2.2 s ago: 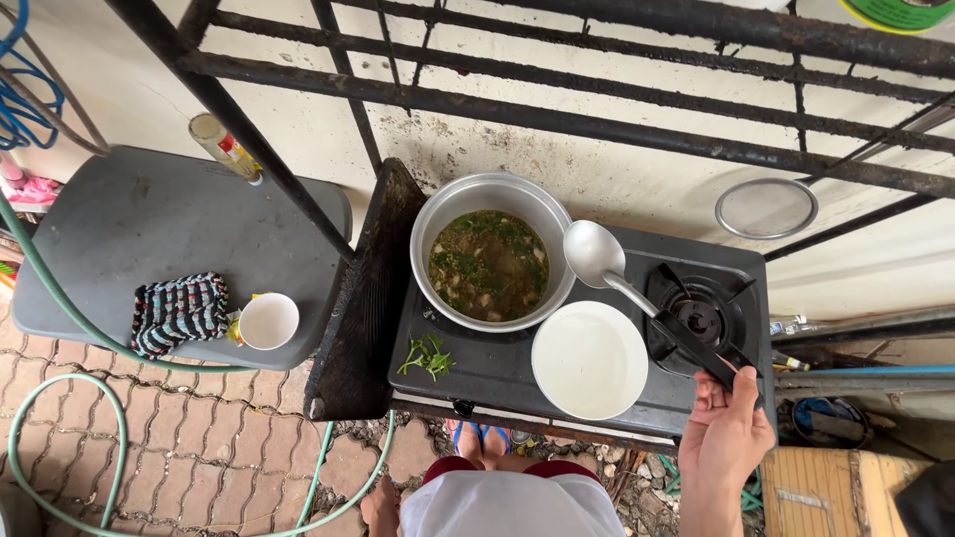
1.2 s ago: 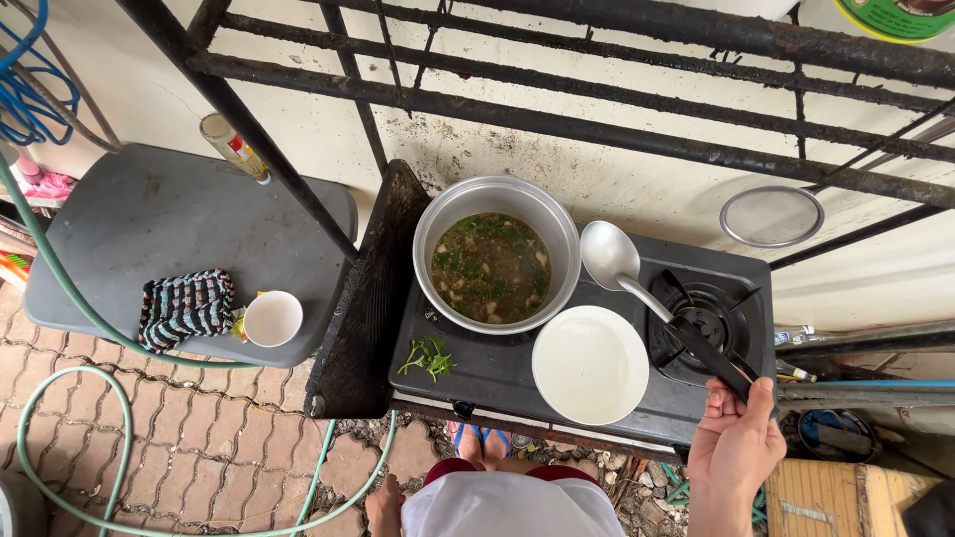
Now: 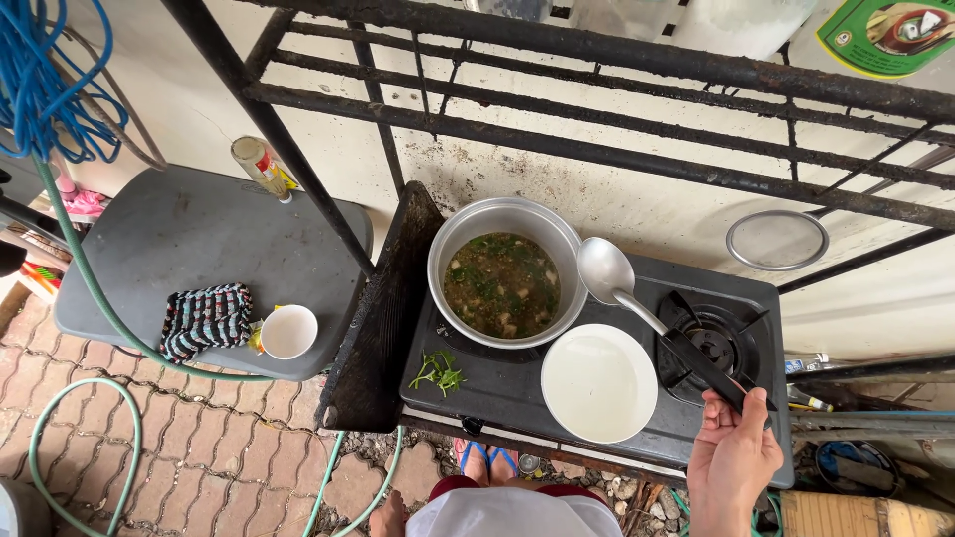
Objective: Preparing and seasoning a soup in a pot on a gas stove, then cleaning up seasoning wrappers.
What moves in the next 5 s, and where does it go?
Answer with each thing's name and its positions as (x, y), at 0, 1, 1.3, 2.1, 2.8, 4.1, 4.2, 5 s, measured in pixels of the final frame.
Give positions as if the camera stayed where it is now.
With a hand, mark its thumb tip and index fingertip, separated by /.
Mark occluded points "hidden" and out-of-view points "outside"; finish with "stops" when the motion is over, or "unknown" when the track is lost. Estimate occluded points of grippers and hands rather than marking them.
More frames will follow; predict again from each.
metal ladle with black handle: (662, 330) (656, 330) (656, 331) (662, 331) (654, 331) (555, 272) (546, 265) (523, 302)
right hand: (764, 392)/(730, 390) (756, 389)/(721, 389) (755, 391)/(721, 391) (760, 392)/(725, 391) (751, 388)/(717, 387) (575, 310)/(575, 285) (564, 301)/(563, 277) (563, 344)/(556, 314)

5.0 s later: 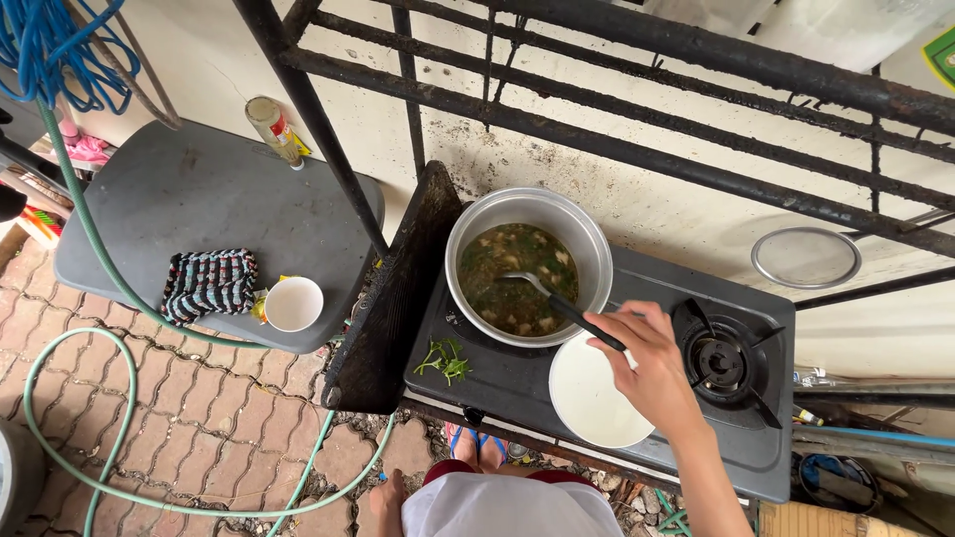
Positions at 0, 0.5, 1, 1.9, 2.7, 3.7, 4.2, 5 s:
metal ladle with black handle: (552, 298) (595, 299) (618, 297) (628, 305) (687, 407) (651, 393) stops
left hand: (399, 466)/(404, 488) (399, 461)/(401, 483) (399, 461)/(399, 485) (396, 448)/(399, 463) (412, 450)/(412, 465) (437, 416)/(432, 415) (429, 404)/(427, 396) (376, 441)/(383, 439)
right hand: (591, 346)/(588, 315) (640, 362)/(643, 333) (660, 369)/(667, 343) (701, 370)/(696, 357) (782, 447)/(757, 442) (652, 432)/(633, 436) (460, 384)/(484, 346) (451, 357)/(451, 346)

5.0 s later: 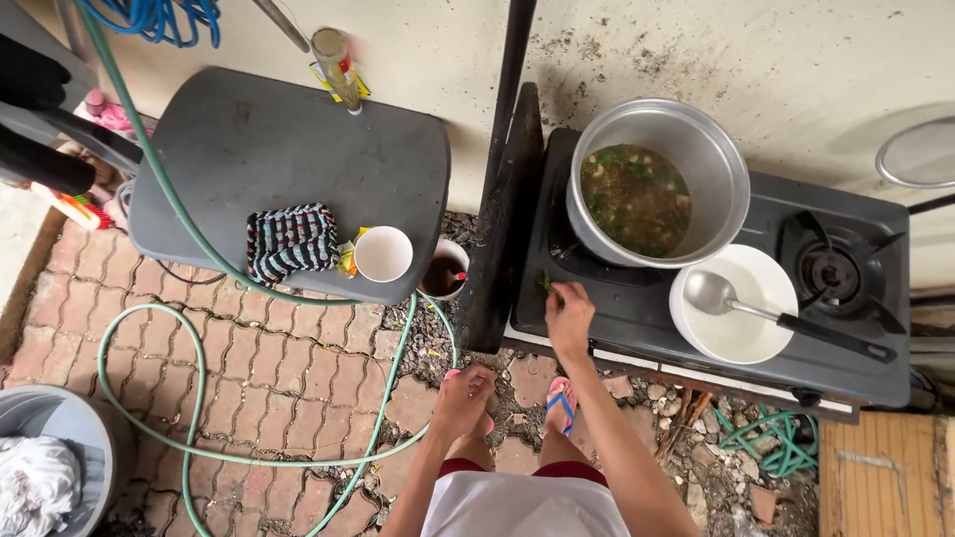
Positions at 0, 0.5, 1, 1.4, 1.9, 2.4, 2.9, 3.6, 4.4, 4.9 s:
bunch of green herb stems: (548, 283) (582, 291) (561, 288) (556, 288) (537, 265) (519, 255) (521, 257) (523, 262) (504, 260) (406, 284)
torn yellow seasoning wrappers: (348, 257) (348, 257) (348, 257) (354, 250) (356, 249) (355, 246) (359, 228) (355, 249) (332, 301) (363, 358)
left hand: (490, 381)/(494, 378) (515, 363)/(517, 356) (377, 287)/(371, 287) (368, 265)/(340, 264) (351, 261)/(344, 262) (347, 269)/(339, 261) (363, 237)/(364, 212) (358, 253)/(356, 242) (331, 309)/(323, 310) (368, 367)/(371, 379)
right hand: (554, 293)/(553, 282) (582, 299)/(582, 293) (565, 301)/(568, 292) (563, 302)/(565, 290) (544, 282)/(547, 270) (525, 273)/(528, 260) (527, 274)/(530, 262) (530, 279)/(532, 268) (510, 275)/(507, 263) (424, 292)/(414, 284)

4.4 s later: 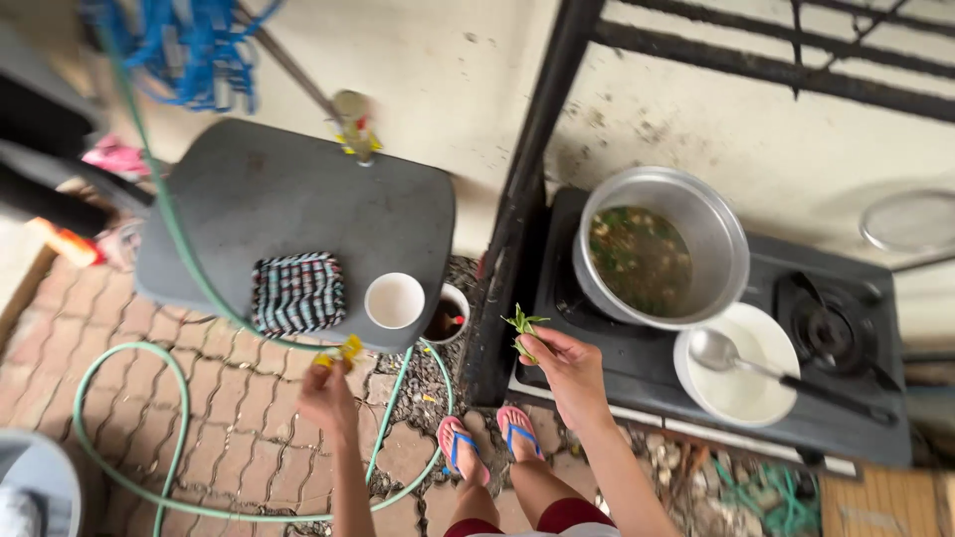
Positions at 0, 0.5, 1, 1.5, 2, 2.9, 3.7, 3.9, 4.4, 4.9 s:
bunch of green herb stems: (522, 327) (427, 343) (264, 435) (86, 460) outside outside outside outside outside outside
torn yellow seasoning wrappers: (340, 354) (363, 435) outside outside outside outside outside outside outside outside
left hand: (337, 361)/(329, 362) (376, 429)/(378, 442) (261, 535)/outside outside outside outside outside outside outside outside
right hand: (527, 342)/(524, 328) (440, 355)/(430, 346) (281, 433)/(271, 429) (108, 453)/(97, 454) (0, 493)/outside outside outside outside outside outside

